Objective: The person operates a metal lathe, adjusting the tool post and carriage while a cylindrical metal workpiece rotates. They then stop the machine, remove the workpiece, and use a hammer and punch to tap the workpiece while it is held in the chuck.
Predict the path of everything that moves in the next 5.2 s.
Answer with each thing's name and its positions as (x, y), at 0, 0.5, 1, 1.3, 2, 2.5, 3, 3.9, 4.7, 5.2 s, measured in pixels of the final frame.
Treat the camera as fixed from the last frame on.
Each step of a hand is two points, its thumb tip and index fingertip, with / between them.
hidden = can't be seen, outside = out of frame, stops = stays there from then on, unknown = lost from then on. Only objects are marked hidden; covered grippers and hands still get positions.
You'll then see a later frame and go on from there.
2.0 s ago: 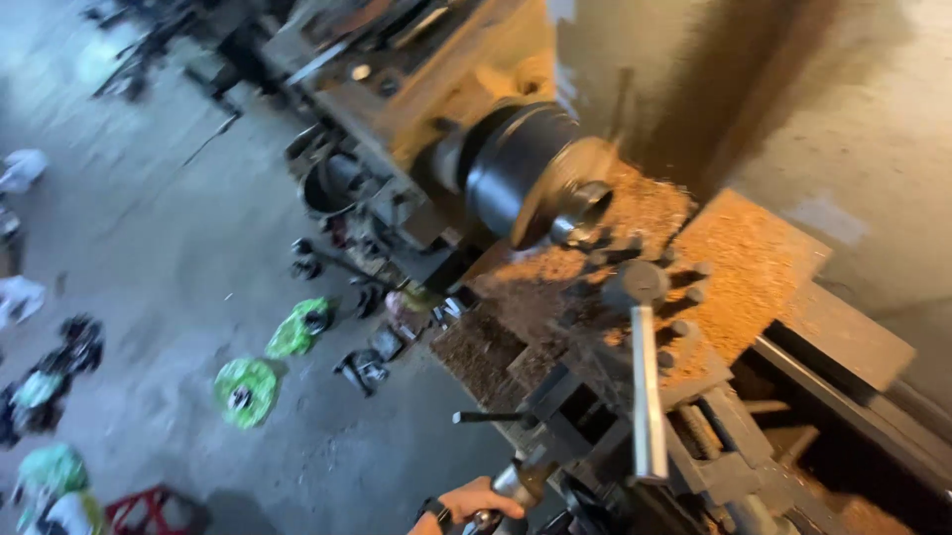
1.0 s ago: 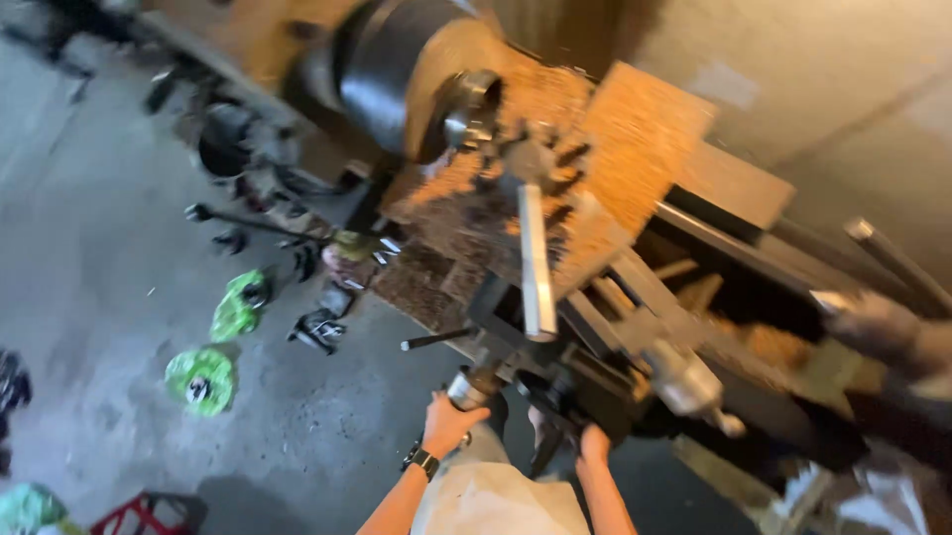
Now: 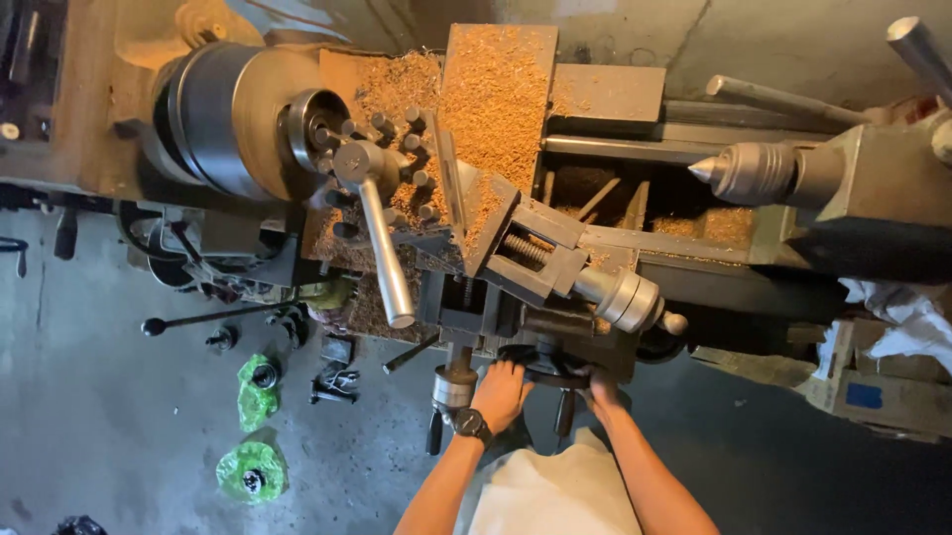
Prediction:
left hand: (532, 386)/(520, 372) (555, 383)/(537, 378) (565, 389)/(555, 374) (529, 379)/(521, 363) (480, 397)/(461, 393) (478, 392)/(441, 383) (552, 359)/(513, 353) (547, 357)/(513, 354) (550, 360)/(510, 354) (527, 350)/(523, 353)
right hand: (582, 359)/(578, 361) (598, 361)/(596, 362) (585, 366)/(578, 367) (588, 364)/(584, 362) (588, 378)/(588, 361) (577, 383)/(578, 377) (561, 375)/(581, 375) (555, 374)/(576, 375) (556, 374)/(570, 365) (572, 379)/(587, 359)

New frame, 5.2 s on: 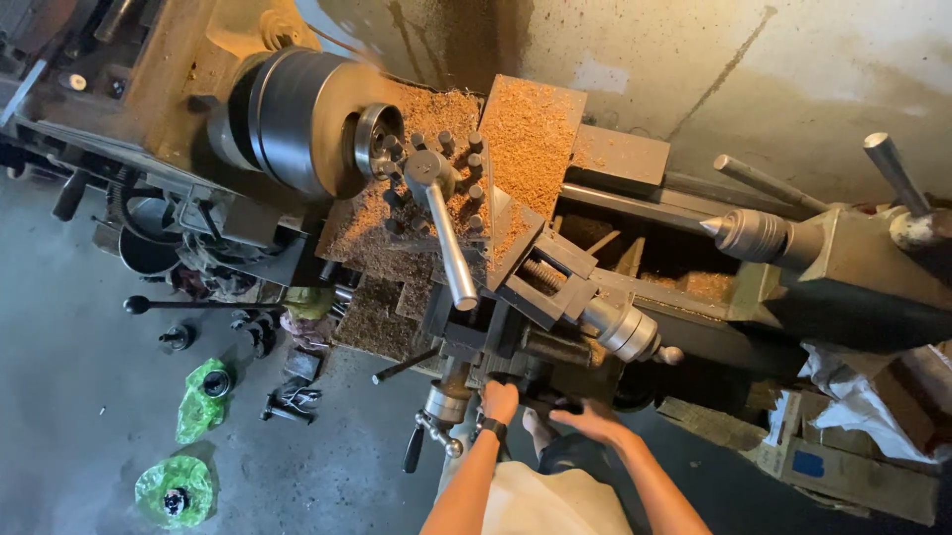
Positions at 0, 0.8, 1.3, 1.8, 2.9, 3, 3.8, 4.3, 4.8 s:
left hand: (508, 384)/(503, 388) (513, 387)/(500, 387) (505, 380)/(500, 386) (511, 389)/(502, 390) (451, 401)/(440, 389) (440, 400)/(421, 389) (463, 413)/(421, 406) stops
right hand: (551, 415)/(565, 400) (539, 412)/(552, 406) (542, 409)/(556, 410) (537, 412)/(557, 407) (530, 408)/(539, 414) (529, 408)/(544, 414) (516, 402)/(543, 418) (510, 400)/(541, 416) (505, 398)/(538, 409)

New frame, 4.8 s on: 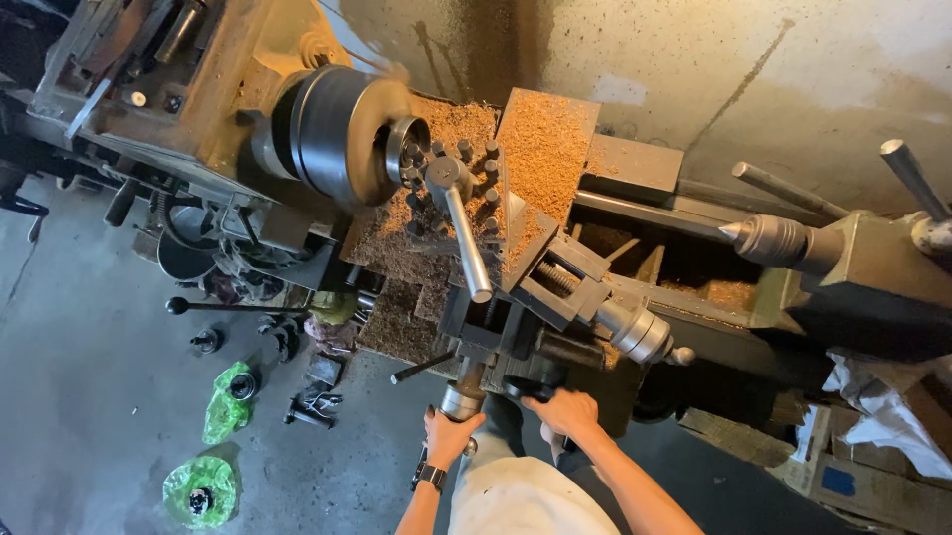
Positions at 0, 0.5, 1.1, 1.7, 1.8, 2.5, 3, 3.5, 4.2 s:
right hand: (525, 402)/(557, 415) (521, 400)/(552, 415) (517, 398)/(551, 411) (514, 395)/(543, 405) (513, 395)/(542, 404) (512, 394)/(536, 403) (513, 393)/(537, 404) (561, 390)/(585, 403) (513, 391)/(540, 408)

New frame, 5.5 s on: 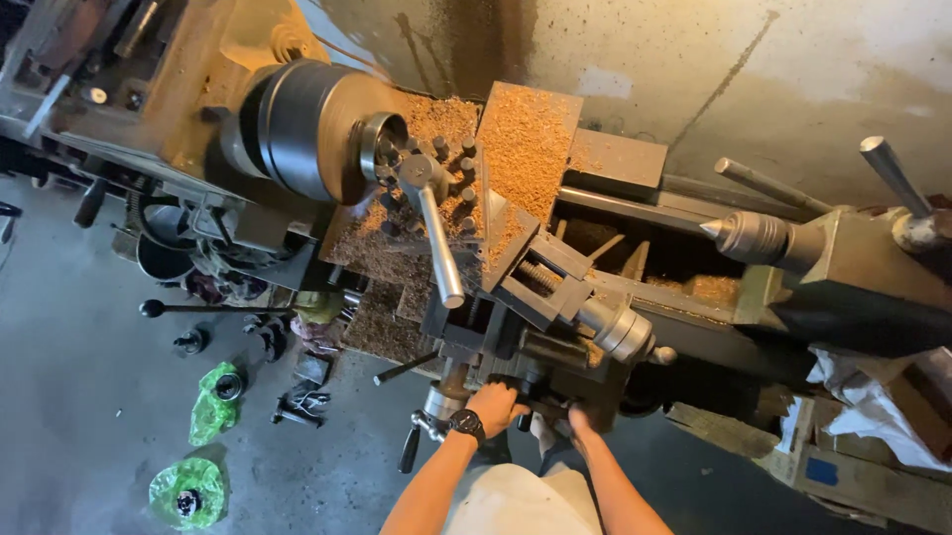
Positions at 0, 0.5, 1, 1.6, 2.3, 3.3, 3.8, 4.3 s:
left hand: (527, 409)/(511, 401) (540, 417)/(520, 410) (549, 419)/(531, 408) (537, 417)/(521, 409) (552, 418)/(538, 408) (535, 411)/(516, 403) (531, 409)/(512, 401) (542, 410)/(519, 405)
right hand: (572, 389)/(566, 403) (573, 397)/(568, 404) (560, 401)/(547, 405) (573, 404)/(559, 405) (562, 403)/(551, 407) (561, 395)/(558, 408) stops

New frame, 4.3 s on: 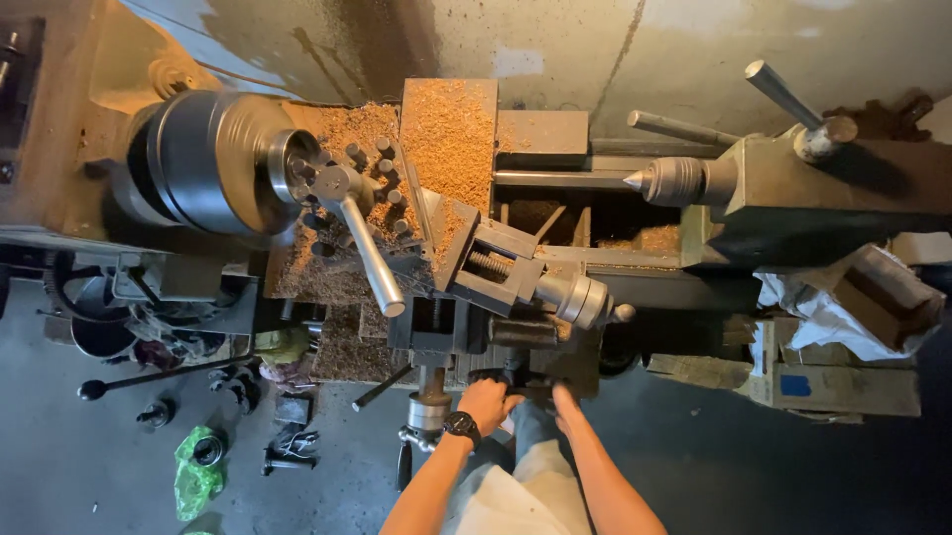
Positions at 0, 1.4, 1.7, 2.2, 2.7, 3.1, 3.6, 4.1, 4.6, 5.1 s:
left hand: (523, 399)/(501, 400) (516, 404)/(495, 405) (524, 405)/(502, 404) (536, 405)/(512, 408) (532, 405)/(514, 396) (511, 403)/(493, 400) (523, 402)/(506, 399) (539, 400)/(524, 395) (524, 425)/(518, 402) (440, 430)/(423, 409)

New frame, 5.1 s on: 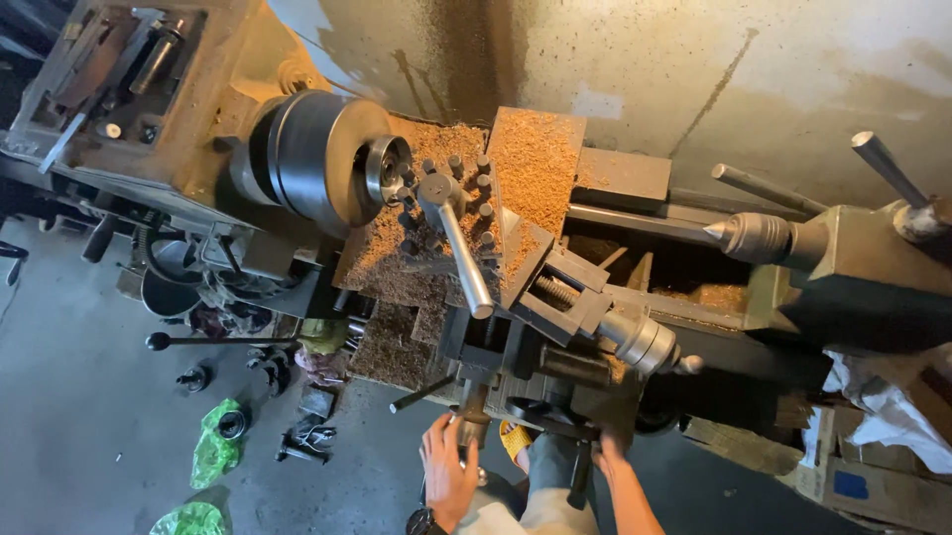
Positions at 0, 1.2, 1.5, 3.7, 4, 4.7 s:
silver cross-slide crank with dial: (467, 437) (464, 436) (462, 437) (490, 441) (468, 435) (448, 438)
left hand: (474, 443)/(461, 418) (489, 444)/(439, 437) (487, 444)/(440, 438) (507, 448)/(460, 445) (488, 438)/(435, 427) (546, 415)/(504, 407)
right hand: (593, 415)/(584, 416) (604, 415)/(601, 407) (605, 419)/(605, 412) unknown

